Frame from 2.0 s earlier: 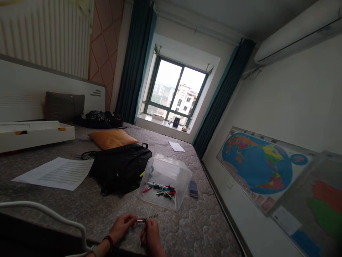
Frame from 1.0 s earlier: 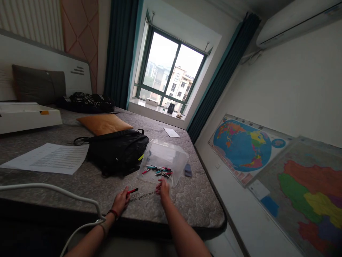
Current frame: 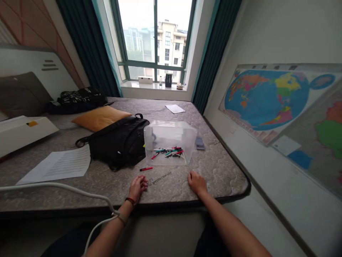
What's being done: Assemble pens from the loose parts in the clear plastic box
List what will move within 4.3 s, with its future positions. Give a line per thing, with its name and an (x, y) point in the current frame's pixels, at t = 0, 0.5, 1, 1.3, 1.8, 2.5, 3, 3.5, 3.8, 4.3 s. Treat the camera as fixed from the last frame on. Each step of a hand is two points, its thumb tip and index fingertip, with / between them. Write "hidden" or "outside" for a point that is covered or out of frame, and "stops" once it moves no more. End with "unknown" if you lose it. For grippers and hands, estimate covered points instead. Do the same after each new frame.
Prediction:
red pen with cap: (146, 169) (146, 169) (149, 168) (150, 167) (153, 166) (158, 153) stops
left hand: (145, 176)/(144, 177) (162, 173)/(163, 170) (160, 160)/(163, 159) (149, 171)/(152, 168) (153, 169)/(154, 168) (163, 155)/(162, 155) (161, 152)/(160, 152) (163, 170)/(164, 166) (155, 187)/(159, 174) (156, 195)/(158, 177)

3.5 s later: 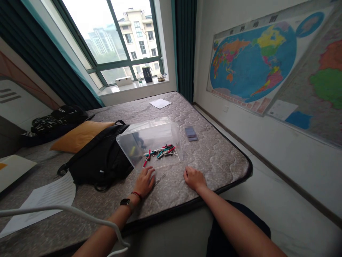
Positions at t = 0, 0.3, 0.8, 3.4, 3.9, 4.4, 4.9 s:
left hand: (153, 176)/(155, 171) (149, 197)/(150, 182) (151, 206)/(151, 184) (147, 199)/(149, 190) (141, 199)/(145, 190) stops
right hand: (186, 172)/(186, 173) (186, 172)/(187, 174) (185, 173)/(186, 174) (164, 204)/(160, 191) (166, 162)/(165, 159) (166, 153)/(166, 153) (166, 149)/(167, 149)

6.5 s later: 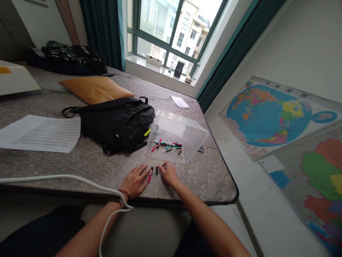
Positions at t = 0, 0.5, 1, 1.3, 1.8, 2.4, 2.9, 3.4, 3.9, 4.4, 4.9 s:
white pen refill: hidden hidden hidden (168, 161) (173, 169) stops
left hand: (145, 180)/(152, 171) (144, 179)/(150, 171) (143, 180)/(150, 171) (143, 180)/(150, 171) (143, 182)/(156, 172) (155, 175)/(156, 169) (167, 153)/(167, 150) (167, 153)/(165, 154) (166, 156)/(165, 155) (165, 156)/(168, 154) (168, 152)/(167, 151)
right hand: (159, 168)/(162, 167) (182, 155)/(180, 154) (179, 156)/(177, 156) (175, 162)/(173, 162) (179, 173)/(177, 170) (176, 173)/(179, 167) stops

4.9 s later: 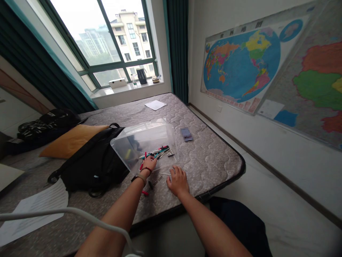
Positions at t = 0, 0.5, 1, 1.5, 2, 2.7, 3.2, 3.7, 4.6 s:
left hand: (156, 161)/(155, 161) (157, 162)/(157, 160) (158, 165)/(157, 163) (157, 165)/(156, 165) (163, 161)/(160, 160) (161, 166)/(160, 168) (153, 193)/(153, 195) (154, 195)/(153, 197) (126, 193)/(135, 190)

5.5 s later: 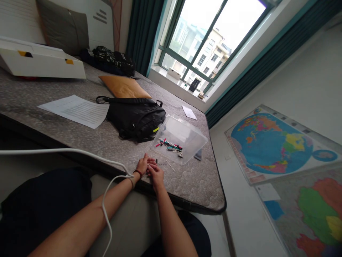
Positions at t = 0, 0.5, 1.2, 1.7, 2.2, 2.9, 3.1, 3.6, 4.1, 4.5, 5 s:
red pen barrel: (148, 161) (148, 161) (148, 161) (148, 161) (148, 161) (148, 161) (150, 162) (154, 164) (158, 166) stops
left hand: (147, 153)/(153, 160) (147, 154)/(153, 161) (147, 154)/(154, 161) (144, 152)/(154, 159) (146, 153)/(154, 159) (156, 161)/(155, 163) (156, 165)/(160, 160) (159, 167)/(160, 166) (162, 171)/(163, 170) stops
right hand: (148, 167)/(148, 165) (149, 167)/(149, 165) (147, 167)/(147, 167) (147, 166)/(148, 167) (147, 166)/(147, 168) (168, 170)/(168, 172) (169, 170)/(169, 172) (169, 171)/(168, 172) (166, 172)/(165, 173) (164, 173)/(163, 171) (166, 172)/(163, 169)

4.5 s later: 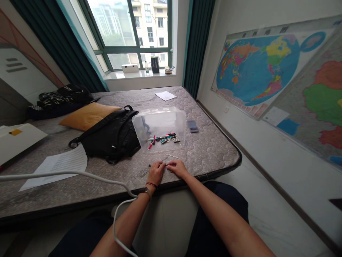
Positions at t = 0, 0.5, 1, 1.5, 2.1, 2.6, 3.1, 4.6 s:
red pen barrel: (160, 165) (159, 164) (159, 165) (157, 165) (154, 166) (154, 165) (156, 165) (151, 163)
left hand: (165, 167)/(167, 165) (163, 167)/(166, 164) (163, 167)/(166, 165) (160, 164)/(161, 160) (150, 167)/(151, 165) (150, 167)/(151, 165) (151, 168)/(152, 166) (147, 167)/(150, 165)
right hand: (167, 167)/(166, 166) (167, 166)/(165, 164) (167, 166)/(166, 165) (169, 162)/(169, 163) (162, 167)/(161, 168) (161, 164)/(161, 164) (160, 165)/(159, 164) (162, 159)/(162, 162)

